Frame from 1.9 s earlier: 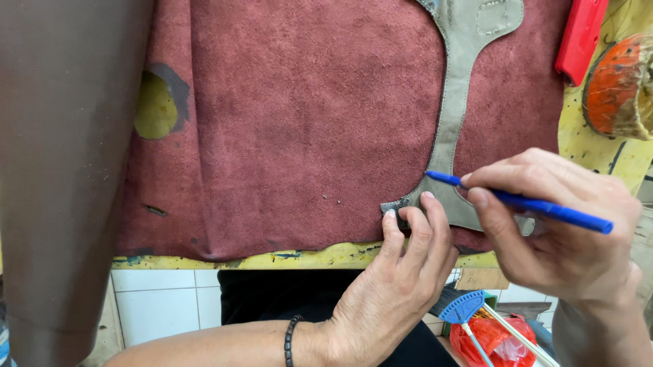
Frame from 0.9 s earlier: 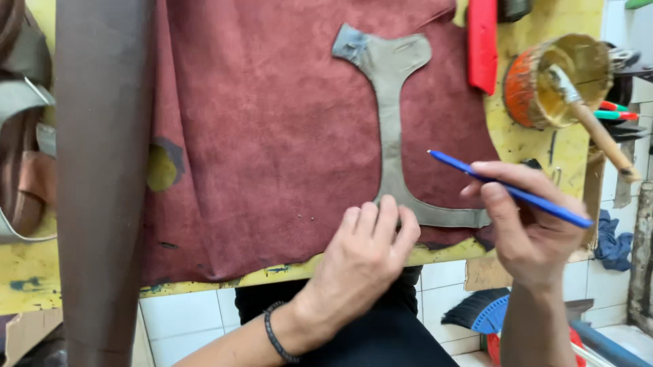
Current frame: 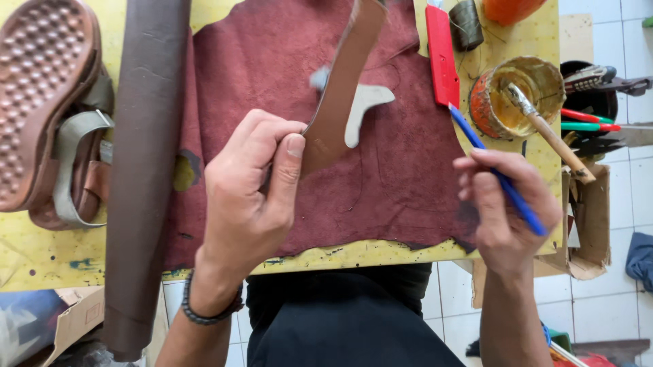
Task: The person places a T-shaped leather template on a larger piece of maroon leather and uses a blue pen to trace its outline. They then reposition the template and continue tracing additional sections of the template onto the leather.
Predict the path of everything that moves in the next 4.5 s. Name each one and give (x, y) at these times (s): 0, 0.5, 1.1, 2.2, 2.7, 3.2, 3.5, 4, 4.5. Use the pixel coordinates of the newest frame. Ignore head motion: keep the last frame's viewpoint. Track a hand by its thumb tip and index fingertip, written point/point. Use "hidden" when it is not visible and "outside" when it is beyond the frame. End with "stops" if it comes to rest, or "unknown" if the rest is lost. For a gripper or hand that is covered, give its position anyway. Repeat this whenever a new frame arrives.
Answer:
T-shaped leather template: (335, 112) (319, 167) (299, 161) (313, 167) (310, 165) (313, 161) (313, 158) (292, 134) (309, 112)
blue pen: (497, 170) (401, 172) (346, 191) (383, 191) (320, 236) (408, 116) (397, 105) (348, 44) (346, 23)
left hand: (295, 141)/(307, 136) (258, 99)/(270, 113) (254, 89)/(260, 80) (279, 87)/(280, 79) (340, 78)/(352, 59) (299, 202)/(284, 164) (295, 199)/(286, 182) (279, 172)/(272, 158) (303, 165)/(300, 137)
right hand: (481, 171)/(479, 154) (378, 200)/(388, 160) (335, 206)/(329, 184) (366, 204)/(364, 183) (325, 246)/(305, 231) (396, 134)/(391, 108) (387, 119)/(378, 102) (344, 48)/(331, 48) (343, 26)/(330, 27)

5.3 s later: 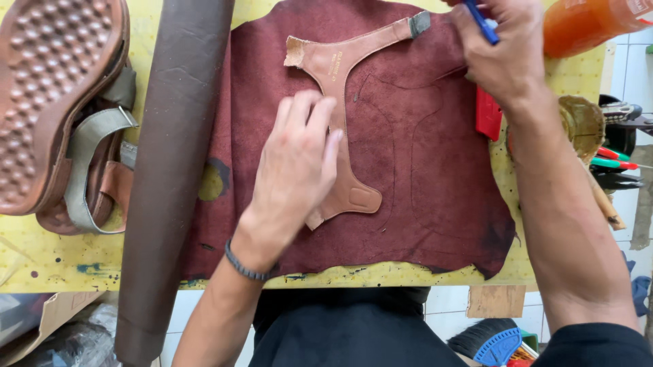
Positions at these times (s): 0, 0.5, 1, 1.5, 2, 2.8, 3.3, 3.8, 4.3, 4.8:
T-shaped leather template: (339, 124) (338, 130) (337, 125) (328, 130) (328, 130) (328, 130) (328, 130) (328, 130) (326, 149) (330, 150)
blue pen: (474, 12) (435, 9) (426, 15) (495, 146) (481, 134) (466, 137) (495, 126) (445, 138) (452, 87) (415, 35)
rolled leather hide, dark brown with maroon suede side: (173, 163) (173, 163) (173, 163) (173, 163) (173, 163) (163, 124) (124, 141) (140, 150) stops
left hand: (337, 136)/(336, 106) (340, 112)/(335, 60) (355, 171)/(336, 63) (346, 182)/(325, 111) (278, 165)/(284, 137) (185, 168)/(99, 133) (147, 175)/(82, 142) (297, 187)/(296, 155) (351, 60)/(381, 24) (358, 64)/(385, 25)
right hand: (454, 9)/(465, 25) (417, 16)/(411, 6) (408, 39)/(409, 16) (478, 156)/(477, 138) (472, 149)/(466, 122) (455, 148)/(450, 126) (492, 141)/(479, 118) (424, 164)/(434, 128) (428, 118)/(434, 77) (408, 54)/(399, 27)

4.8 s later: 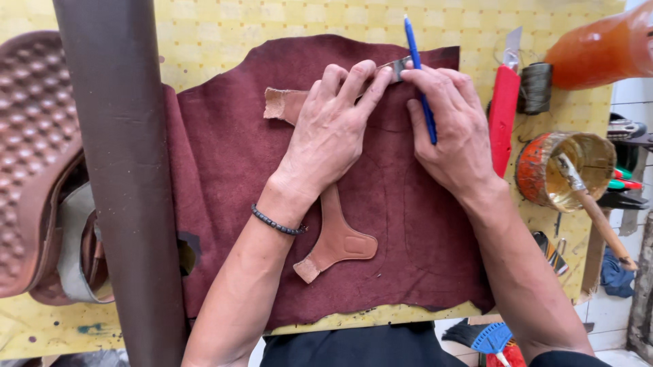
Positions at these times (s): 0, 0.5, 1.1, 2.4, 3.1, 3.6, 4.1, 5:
T-shaped leather template: (330, 183) (325, 170) (325, 178) (325, 182) (323, 186) (324, 187) (321, 171) (319, 182)
blue pen: (420, 80) (423, 85) (420, 87) (434, 84) (429, 78) (429, 81) (429, 83) (424, 79)
left hand: (358, 105)/(387, 66) (330, 166)/(367, 95) (341, 128)/(352, 112) (377, 113)/(386, 60) (382, 113)/(398, 66) (371, 112)/(388, 68) (321, 75)/(341, 47) (338, 111)/(386, 73)
right hand: (413, 98)/(404, 72) (411, 109)/(406, 78) (407, 111)/(404, 82) (421, 101)/(419, 73) (422, 93)/(415, 67) (423, 95)/(417, 70) (423, 96)/(416, 73) (420, 95)/(411, 72)

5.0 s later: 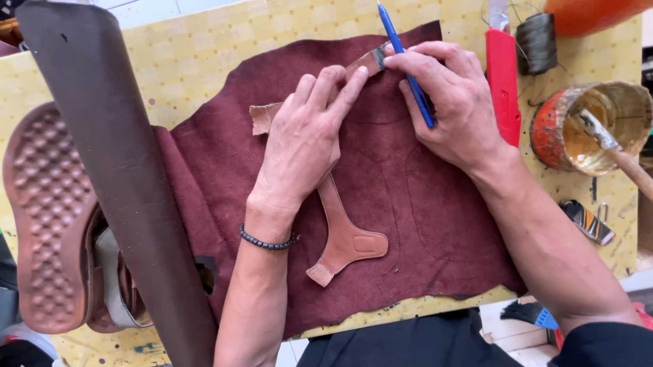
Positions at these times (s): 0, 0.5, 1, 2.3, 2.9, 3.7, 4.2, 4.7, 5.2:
blue pen: (405, 64) (455, 47) (416, 59) (403, 84) (486, 60) (430, 28) (428, 28) (444, 21) (448, 22)
left hand: (325, 115)/(363, 67) (337, 116)/(370, 55) (340, 108)/(373, 56) (360, 231)/(323, 152) (346, 106)/(377, 61) (390, 104)/(388, 55) (393, 106)/(387, 54) (393, 102)/(388, 53) (396, 98)/(390, 48)
right hand: (405, 81)/(389, 61) (439, 63)/(424, 36) (421, 72)/(397, 49) (386, 121)/(380, 72) (463, 58)/(455, 39) (404, 21)/(407, 32) (404, 20)/(409, 34) (417, 14)/(423, 31) (421, 13)/(427, 28)

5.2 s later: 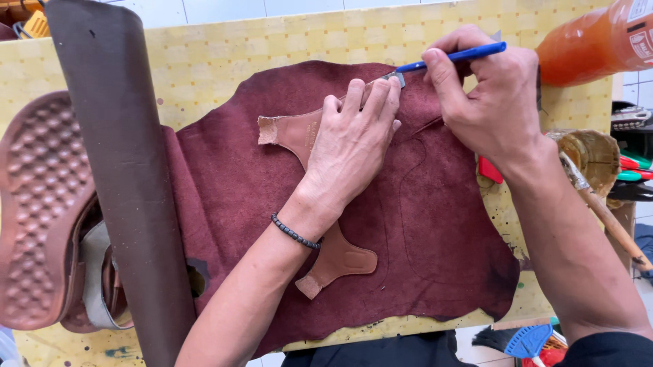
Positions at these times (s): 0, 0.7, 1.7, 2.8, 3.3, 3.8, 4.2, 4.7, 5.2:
T-shaped leather template: (322, 199) (325, 202) (322, 197) (324, 197) (324, 199) (325, 200) (323, 199) (324, 192) (325, 185)
blue pen: (449, 58) (457, 64) (455, 76) (438, 81) (456, 68) (455, 56) (439, 56) (410, 61) (381, 73)
left hand: (394, 120)/(394, 74) (384, 115)/(396, 75) (375, 88)/(384, 96) (377, 84)/(386, 95) (391, 88)/(395, 81) (379, 118)/(396, 77) (408, 135)/(396, 80) (417, 139)/(393, 83) (412, 138)/(393, 91)
right hand: (426, 47)/(430, 61) (435, 52)/(438, 64) (435, 66)/(439, 79) (415, 73)/(420, 84) (433, 59)/(442, 72) (433, 45)/(437, 58) (416, 45)/(423, 63) (385, 55)/(394, 72) (357, 69)/(367, 84)

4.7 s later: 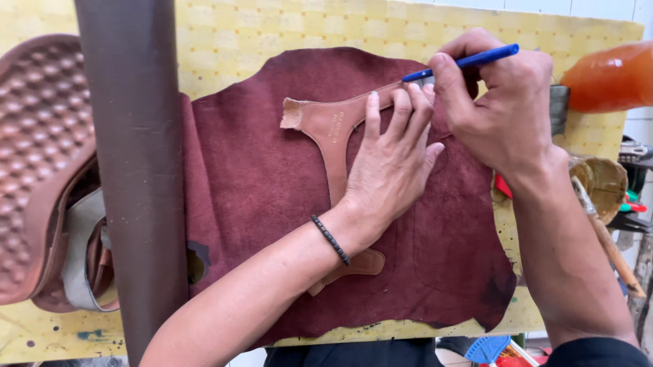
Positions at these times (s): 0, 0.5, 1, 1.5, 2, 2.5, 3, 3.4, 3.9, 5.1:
T-shaped leather template: (337, 187) (338, 180) (342, 178) (339, 176) (344, 174) (342, 197) stops
blue pen: (459, 63) (428, 71) (423, 74) (413, 72) (428, 53) (478, 56) (469, 56) (472, 58) (474, 59) (451, 61)
left hand: (440, 145)/(428, 84) (435, 144)/(426, 92) (435, 148)/(435, 97) (419, 149)/(429, 110) (421, 142)/(434, 112) (372, 111)/(371, 84) (405, 98)/(412, 84) (410, 91)/(426, 78) (403, 97)/(429, 80) (366, 108)/(360, 99)
right hand: (435, 53)/(440, 72) (404, 63)/(410, 81) (398, 65)/(400, 79) (387, 65)/(392, 81) (400, 47)/(399, 62) (459, 71)/(455, 48) (451, 67)/(447, 44) (454, 72)/(451, 52) (455, 72)/(454, 52) (439, 72)/(433, 56)

